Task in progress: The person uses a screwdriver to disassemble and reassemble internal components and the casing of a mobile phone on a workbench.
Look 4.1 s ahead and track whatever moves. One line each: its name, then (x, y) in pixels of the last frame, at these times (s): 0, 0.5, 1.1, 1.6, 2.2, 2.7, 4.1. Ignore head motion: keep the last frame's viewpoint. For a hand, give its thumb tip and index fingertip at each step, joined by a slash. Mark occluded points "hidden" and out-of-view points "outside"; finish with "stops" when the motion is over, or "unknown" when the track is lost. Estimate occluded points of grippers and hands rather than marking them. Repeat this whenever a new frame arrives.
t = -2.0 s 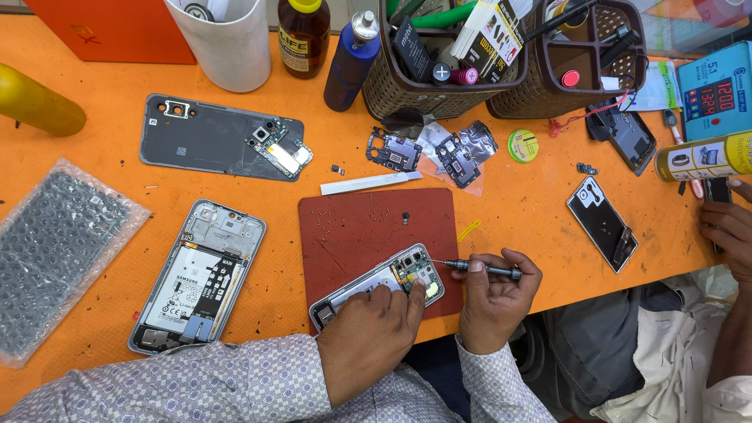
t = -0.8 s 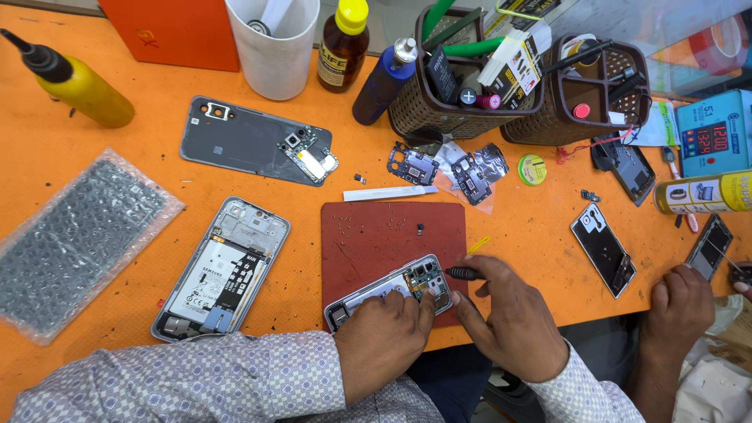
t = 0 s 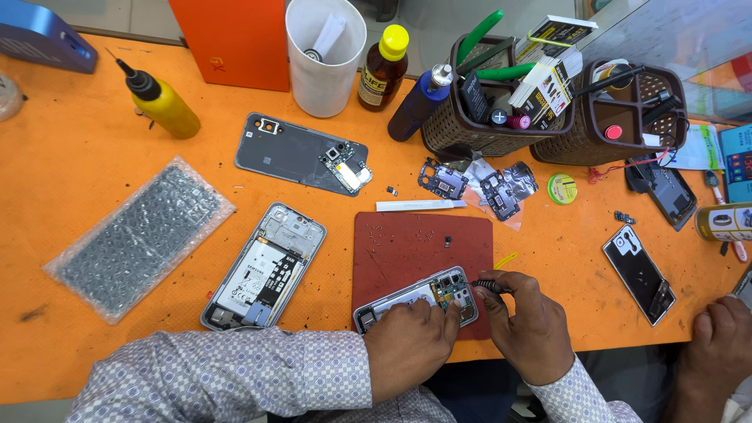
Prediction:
gray precision screwdriver: (488, 286) (508, 271) hidden hidden (532, 205) (556, 256) (473, 242)
opened phone with motherboard: (415, 303) (416, 299) (416, 302) (415, 302) (421, 324) stops
black motherboard cover with foil flap: (443, 179) (443, 179) (446, 175) (446, 174) (507, 175) (513, 232) (509, 232)
left hand: (429, 343)/(449, 302) (429, 340)/(452, 299) (420, 342)/(453, 306) (421, 342)/(454, 305) (462, 324)/(459, 310) (458, 211)/(452, 209) (395, 164)/(395, 164)
right hand: (482, 295)/(503, 279) (494, 276)/(523, 236) (447, 187)/(481, 166) (442, 196)/(477, 179) (511, 203)/(528, 201) (525, 255)/(527, 254) (456, 248)/(467, 242)

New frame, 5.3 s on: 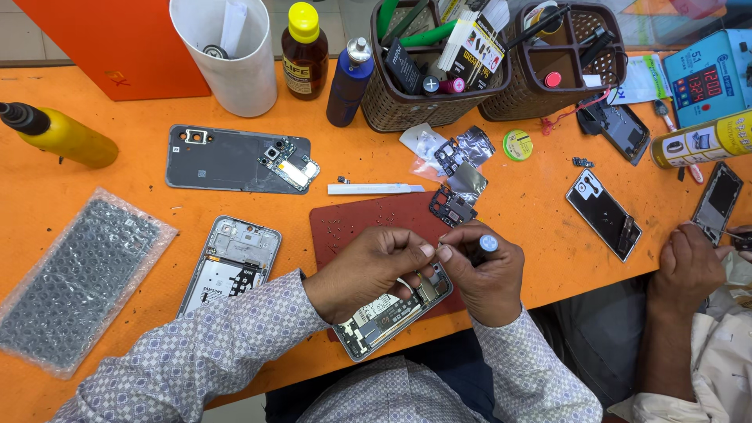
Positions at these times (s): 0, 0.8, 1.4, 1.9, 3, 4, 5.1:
gray precision screwdriver: (484, 246) (491, 285) (448, 293) (443, 290) (437, 294) (487, 221) (445, 347)
opened phone with motherboard: (389, 310) (389, 310) (392, 313) (384, 291) (381, 293) (383, 293) (395, 306)
black motherboard cover with foil flap: (455, 202) (455, 202) (455, 202) (455, 202) (455, 202) (449, 204) (417, 288)
left hand: (428, 249)/(432, 266) (431, 266)/(419, 261) (425, 258)/(414, 248) (398, 356)/(399, 340) (390, 358)/(398, 336) (383, 359)/(398, 333) (414, 272)/(402, 274)
right hand: (442, 250)/(447, 242) (469, 279)/(468, 276) (444, 292)/(445, 269) (444, 297)/(437, 269) (437, 303)/(430, 263) (454, 226)/(478, 214) (421, 333)/(437, 298)

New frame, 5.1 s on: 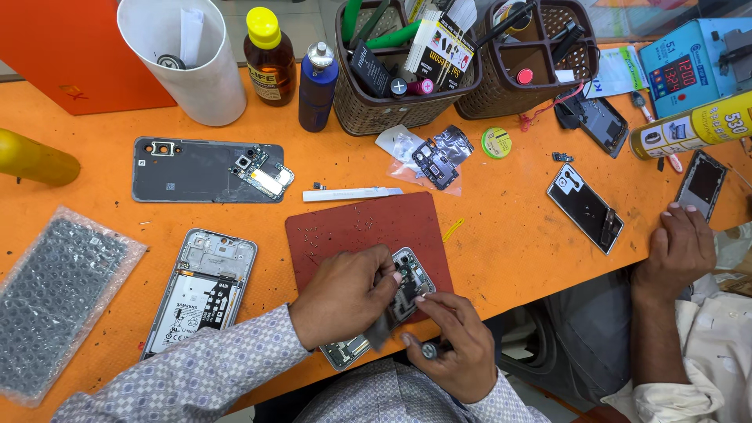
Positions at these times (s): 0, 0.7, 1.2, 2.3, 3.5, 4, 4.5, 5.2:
gray precision screwdriver: (431, 350) (425, 323) (420, 322) (424, 344) (440, 353) (432, 359) (503, 335) (492, 295)
opened phone with motherboard: (378, 313) (377, 312) (379, 309) (370, 296) (374, 293) (372, 296) (366, 295) (366, 294)
black motherboard cover with foil flap: (399, 294) (404, 279) stops
left hand: (396, 277)/(384, 280) (396, 300)/(390, 262) (391, 307)/(388, 272) (377, 335)/(383, 289) (377, 332)/(386, 286) (377, 336)/(382, 290) (385, 340)/(395, 294) (386, 344)/(408, 299)
right hand: (408, 337)/(421, 301) (414, 316)/(423, 283) (415, 328)/(424, 282) (434, 330)/(411, 290) (437, 327)/(426, 302) (436, 342)/(417, 306) (477, 308)/(459, 301) (464, 296)/(524, 274)

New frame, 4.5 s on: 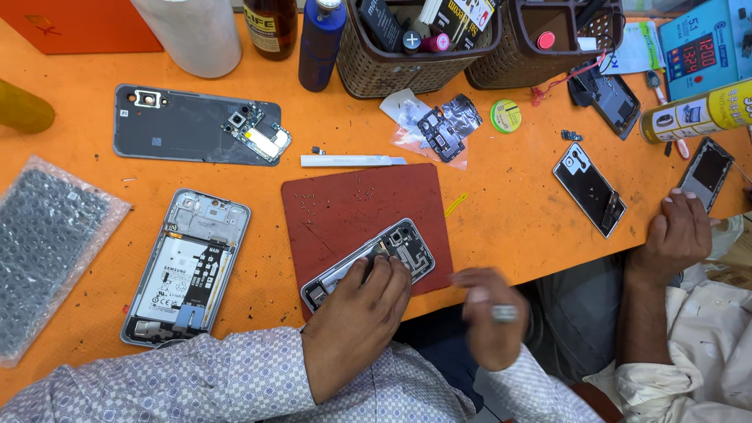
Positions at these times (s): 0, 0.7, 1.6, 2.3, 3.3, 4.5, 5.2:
gray precision screwdriver: (502, 313) (494, 273) (479, 288) (480, 282) (473, 296) (475, 295) (480, 289)
left hand: (384, 315)/(397, 268) (385, 318)/(409, 274) (388, 319)/(408, 273) (389, 319)/(406, 273) (391, 323)/(405, 276) (392, 318)/(398, 280) (383, 317)/(383, 290)
right hand: (477, 285)/(459, 278) (465, 273)/(529, 253) (451, 275)/(491, 285) (452, 272)/(497, 273) (448, 277)/(491, 296) (446, 278)/(485, 294) (449, 280)/(494, 281)

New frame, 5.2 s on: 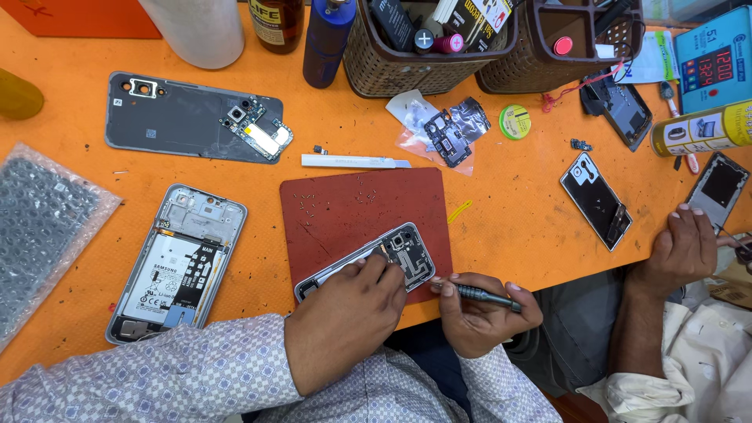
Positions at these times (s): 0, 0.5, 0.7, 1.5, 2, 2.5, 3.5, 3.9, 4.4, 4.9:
gray precision screwdriver: (481, 295) (474, 289) (463, 259) (435, 238) (432, 235) (451, 234) (454, 205) (375, 177) (358, 166) (473, 229)
opened phone with motherboard: (364, 268) (362, 267) (360, 268) (355, 264) (353, 256) (353, 267) (359, 266) (342, 270) (342, 271) (359, 265)
black motherboard cover with foil flap: (407, 254) (405, 252) (400, 252) (386, 244) (381, 239) (394, 246) (398, 252) (366, 257) (365, 257) (399, 250)
left hand: (380, 318)/(382, 290) (378, 328)/(382, 284) (373, 322)/(383, 274) (372, 320)/(376, 277) (381, 303)/(380, 269) (376, 314)/(391, 267) (376, 318)/(389, 274) (374, 323)/(385, 277) (377, 321)/(386, 279) (375, 318)/(395, 268)
right hand: (449, 283)/(496, 287) (442, 277)/(493, 276) (433, 252)/(489, 242) (406, 236)/(455, 220) (402, 233)/(454, 223) (421, 231)/(474, 215) (433, 202)/(476, 184) (356, 189)/(385, 146) (337, 176)/(369, 134) (454, 229)/(505, 211)

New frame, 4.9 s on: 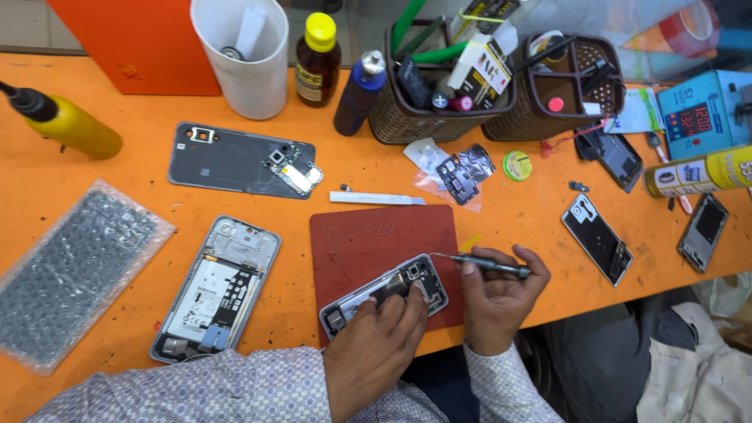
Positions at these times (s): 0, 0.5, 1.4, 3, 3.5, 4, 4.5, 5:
gray precision screwdriver: (488, 264) (482, 269) (476, 277) hidden hidden (417, 211) (395, 227) (474, 276)
opened phone with motherboard: (384, 297) (387, 296) (384, 297) hidden (386, 270) (378, 297) (381, 319) (392, 304)
black motherboard cover with foil flap: (421, 283) (424, 283) (421, 283) hidden (430, 256) (401, 284) (400, 306) (429, 291)
right hand: (470, 264)/(516, 248) (464, 271)/(508, 254) (454, 273)/(494, 263) (417, 231)/(428, 212) (443, 240)/(450, 221) (396, 224)/(428, 193) (377, 239)/(405, 208) (456, 281)/(494, 258)

